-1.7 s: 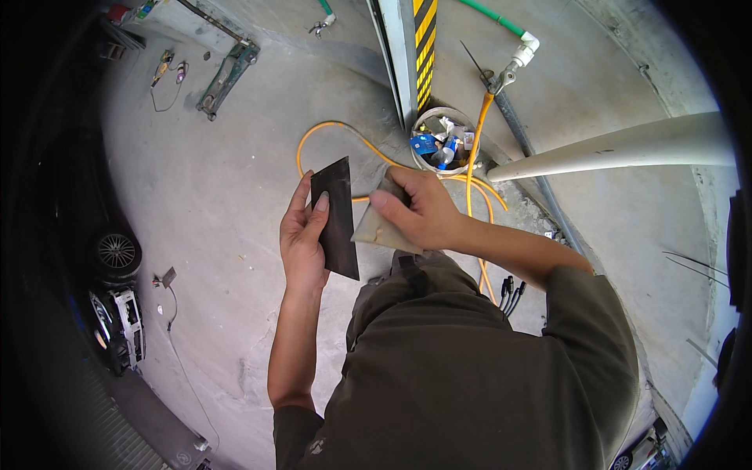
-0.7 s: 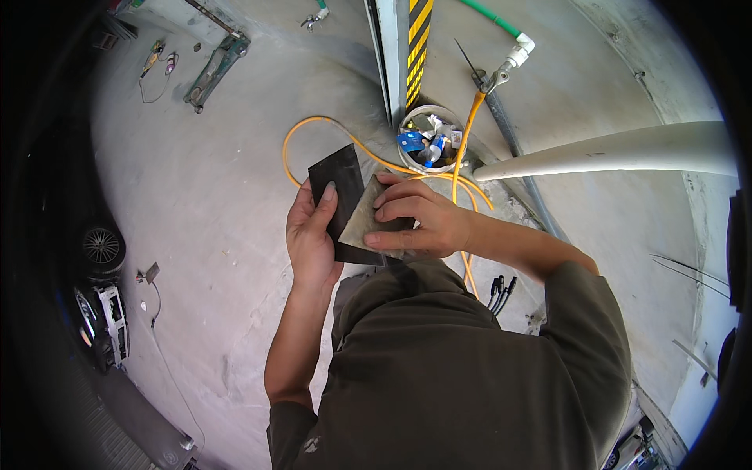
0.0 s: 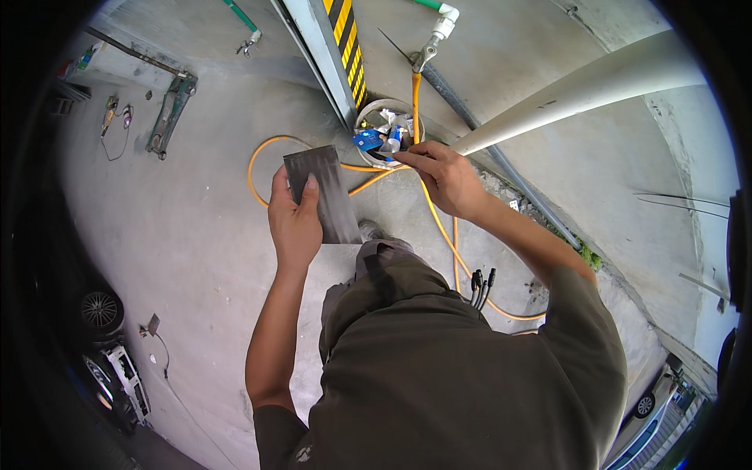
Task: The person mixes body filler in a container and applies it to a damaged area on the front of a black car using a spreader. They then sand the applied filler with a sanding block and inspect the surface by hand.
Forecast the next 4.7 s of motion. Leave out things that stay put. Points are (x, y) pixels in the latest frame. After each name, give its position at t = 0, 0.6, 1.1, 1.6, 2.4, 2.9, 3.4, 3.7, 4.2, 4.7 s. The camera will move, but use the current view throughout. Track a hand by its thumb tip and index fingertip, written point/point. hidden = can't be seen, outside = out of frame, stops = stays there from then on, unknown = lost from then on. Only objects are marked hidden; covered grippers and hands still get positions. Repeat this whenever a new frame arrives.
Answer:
wide steel filler blade: (323, 195) (281, 284) (243, 377) (222, 419) (167, 409) (165, 422) (160, 432) (158, 436) (144, 435) (142, 432)
beige plastic spreader: (409, 161) (334, 241) (264, 371) (205, 392) (151, 389) (151, 414) (150, 415) (148, 417) (132, 417) (130, 426)
left hand: (315, 176)/(304, 160) (264, 270)/(256, 251) (227, 375)/(220, 359) (210, 420)/(200, 399) (163, 412)/(162, 407) (162, 424)/(160, 420) (160, 434)/(159, 433) (157, 437)/(158, 436) (143, 435)/(141, 429) (140, 436)/(138, 426)
right hand: (417, 177)/(396, 163) (310, 240)/(336, 218) (261, 374)/(254, 356) (194, 397)/(204, 386) (156, 387)/(157, 395) (145, 407)/(147, 412) (145, 415)/(149, 414) (150, 421)/(145, 413) (134, 423)/(133, 415) (128, 427)/(130, 425)

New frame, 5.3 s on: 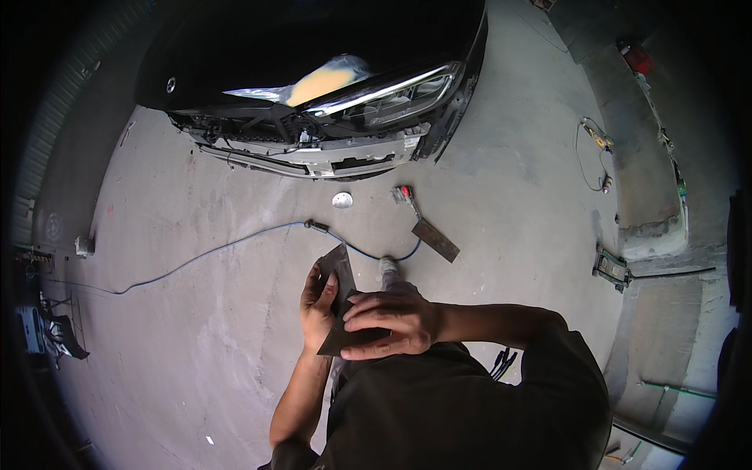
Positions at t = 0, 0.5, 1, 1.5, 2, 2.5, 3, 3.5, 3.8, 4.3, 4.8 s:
wide steel filler blade: (338, 288) (337, 222) (294, 210) (334, 211) (339, 197) (334, 175) (237, 198) (254, 170) (297, 156) (357, 162) (308, 189)
beige plastic spreader: (350, 330) (375, 204) (388, 88) (372, 50) (370, 49) (341, 118) (298, 170) (311, 174) (313, 169) (368, 168) (310, 200)
left hand: (329, 277)/(325, 259) (318, 210)/(313, 197) (281, 202)/(278, 195) (315, 202)/(312, 205) (322, 190)/(318, 189) (316, 171)/(310, 168) (235, 194)/(230, 186) (247, 166)/(249, 156) (285, 162)/(289, 149) (317, 89)/(316, 54) (271, 131)/(297, 97)
right hand: (370, 350)/(354, 353) (394, 225)/(374, 217) (402, 99)/(382, 92) (385, 61)/(364, 61) (381, 62)/(360, 60) (336, 116)/(326, 107) (289, 175)/(287, 145) (325, 184)/(316, 178) (321, 153)/(323, 155) (385, 155)/(382, 162) (328, 197)/(326, 200)

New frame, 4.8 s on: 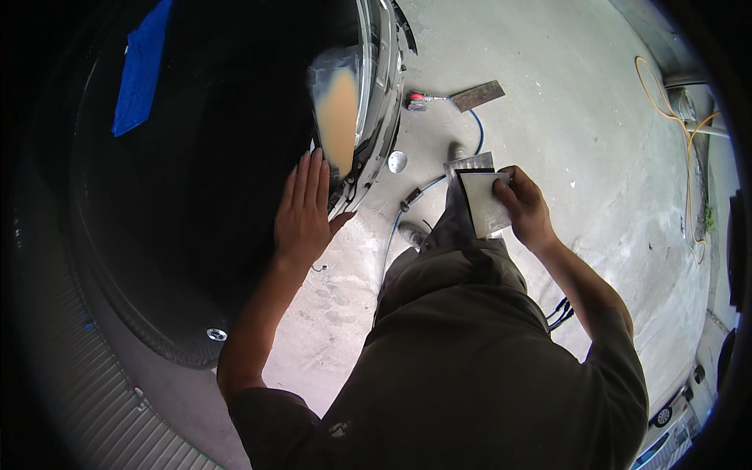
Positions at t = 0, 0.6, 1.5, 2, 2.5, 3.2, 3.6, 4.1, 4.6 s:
wide steel filler blade: (470, 197) (497, 195) (453, 251) (461, 261) (467, 246) (473, 232) (480, 222) (481, 214) (471, 221)
beige plastic spreader: (486, 202) (511, 203) (462, 262) (469, 272) (474, 257) (480, 243) (488, 233) (489, 224) (480, 232)
left hand: (353, 214)/(319, 164) (346, 165)/(309, 105) (282, 300)/(286, 246) (269, 253)/(297, 214) (308, 184)/(322, 126) (294, 221)/(318, 177) (322, 225)/(337, 164) (361, 89)/(344, 34) (358, 203)/(348, 142)
right hand: (497, 181)/(494, 185) (525, 186)/(519, 190) (480, 252)/(474, 252) (489, 264)/(482, 263) (494, 246)/(486, 245) (498, 230)/(491, 232) (507, 221)/(500, 222) (506, 211)/(499, 213) (497, 220)/(491, 221)

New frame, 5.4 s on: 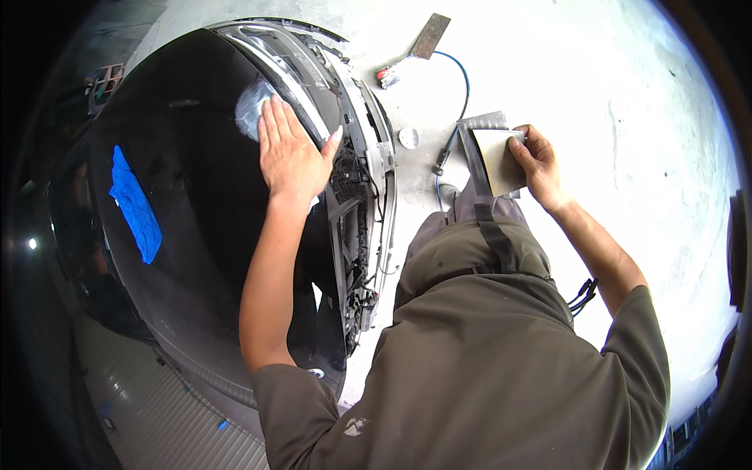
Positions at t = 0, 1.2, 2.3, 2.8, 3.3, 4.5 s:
wide steel filler blade: (485, 155) (488, 179) (449, 268) (450, 390) (447, 442) (360, 454)
beige plastic spreader: (501, 161) (504, 186) (463, 262) (457, 367) (434, 439) (364, 469)
left hand: (336, 130)/(280, 100) (328, 110)/(276, 83) (445, 283)/(443, 271) (446, 399)/(442, 385) (443, 446)/(438, 440) (359, 456)/(356, 453)
right hand: (512, 136)/(507, 140) (516, 165)/(512, 169) (462, 241)/(462, 244) (443, 374)/(441, 358) (443, 442)/(429, 437) (363, 466)/outside

